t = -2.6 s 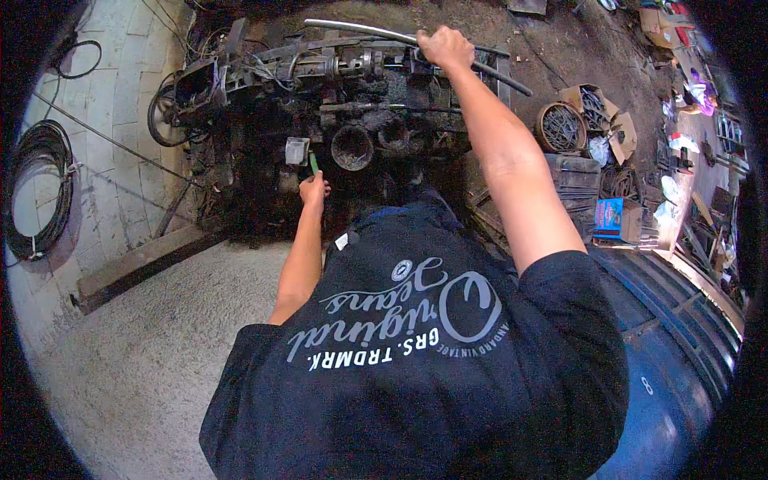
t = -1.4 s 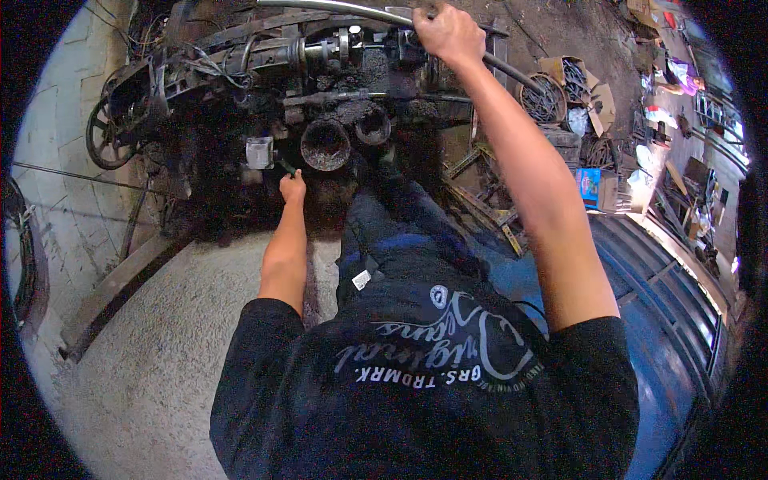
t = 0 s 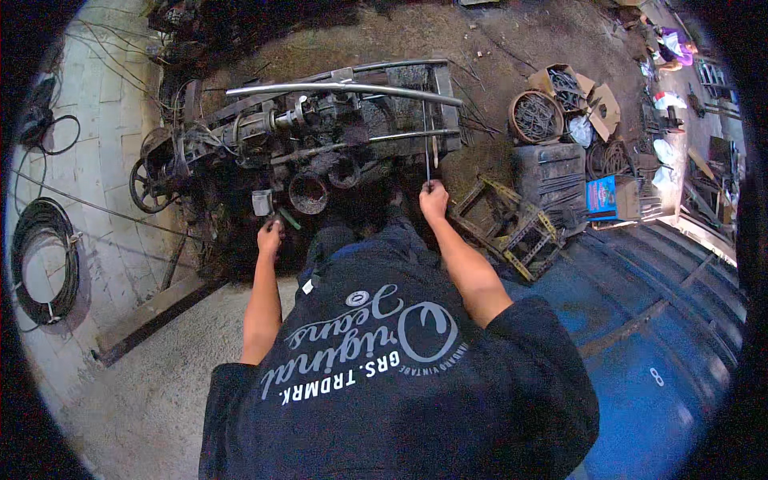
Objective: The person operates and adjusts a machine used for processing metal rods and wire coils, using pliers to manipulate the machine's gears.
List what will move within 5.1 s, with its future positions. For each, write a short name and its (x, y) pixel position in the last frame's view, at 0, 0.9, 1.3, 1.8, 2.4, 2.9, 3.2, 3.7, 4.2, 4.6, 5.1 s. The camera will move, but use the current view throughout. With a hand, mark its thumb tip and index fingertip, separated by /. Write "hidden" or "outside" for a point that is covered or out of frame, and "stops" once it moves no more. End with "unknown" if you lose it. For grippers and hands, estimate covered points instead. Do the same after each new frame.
thin metal rod: (427, 158) (308, 165) (256, 172) (199, 186) (185, 189) (204, 181) (198, 155) (192, 127) (191, 132) (199, 126) (199, 126)
left hand: (278, 221)/(279, 223) (237, 180)/(240, 171) (190, 189)/(192, 181) (141, 168)/(140, 173) (144, 164)/(148, 172) (142, 178)/(149, 182) (143, 173)/(150, 179) (145, 165)/(150, 168) (148, 157)/(149, 163) (152, 156)/(153, 164) (149, 189)/(149, 190)
right hand: (426, 183)/(430, 181) (342, 230)/(349, 227) (256, 191)/(263, 195) (185, 173)/(191, 177) (171, 179)/(182, 173) (188, 168)/(200, 167) (185, 159)/(193, 148) (180, 145)/(190, 132) (180, 150)/(191, 138) (188, 145)/(197, 134) (187, 144)/(196, 132)

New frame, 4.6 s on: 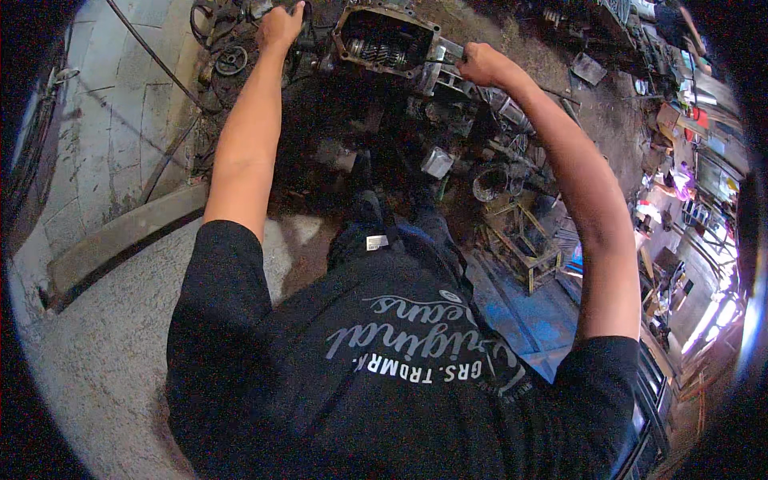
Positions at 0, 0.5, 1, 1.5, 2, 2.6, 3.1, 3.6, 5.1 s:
thin metal rod: (498, 71) (507, 77) (495, 67) (508, 75) (506, 71) (505, 77) (494, 84) (513, 159) (599, 217)
left hand: (307, 3)/(283, 11) (289, 43)/(277, 42) outside/(285, 5) (296, 28)/(283, 35) outside/(286, 9) (293, 16)/(278, 28) (305, 10)/outside (434, 29)/(432, 8) (433, 191)/(418, 191)
right hand: (462, 66)/(469, 62) (463, 65)/(477, 64) (461, 65)/(473, 61) (465, 68)/(480, 65) (464, 65)/(474, 65) (467, 68)/(474, 67) (460, 78)/(463, 70) (505, 158)/(500, 166) (591, 193)/(598, 190)

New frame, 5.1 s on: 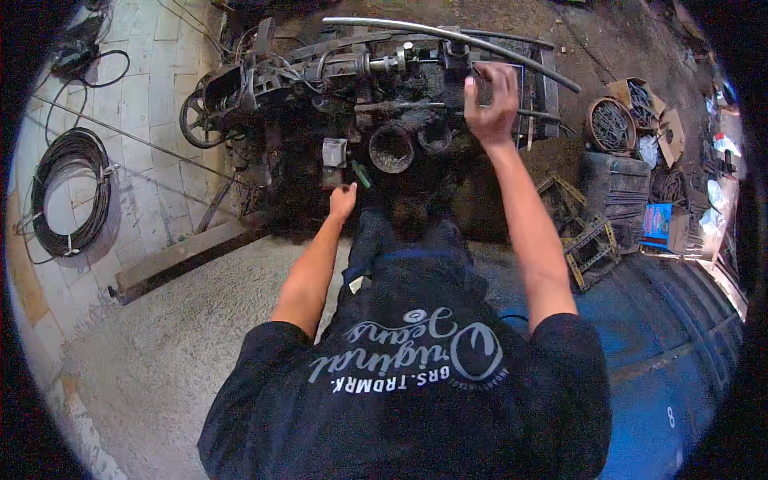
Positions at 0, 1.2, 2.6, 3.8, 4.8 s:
green-handled lever: (360, 174) (356, 161) stops
left hand: (360, 179)/(354, 185) (360, 162)/(360, 172) (360, 160)/(358, 155) (350, 163)/(349, 162) (349, 164)/(348, 163)
right hand: (479, 81)/(488, 69) (459, 18)/(483, 10) (467, 21)/(479, 23) (454, 34)/(462, 13) (458, 32)/(468, 13)

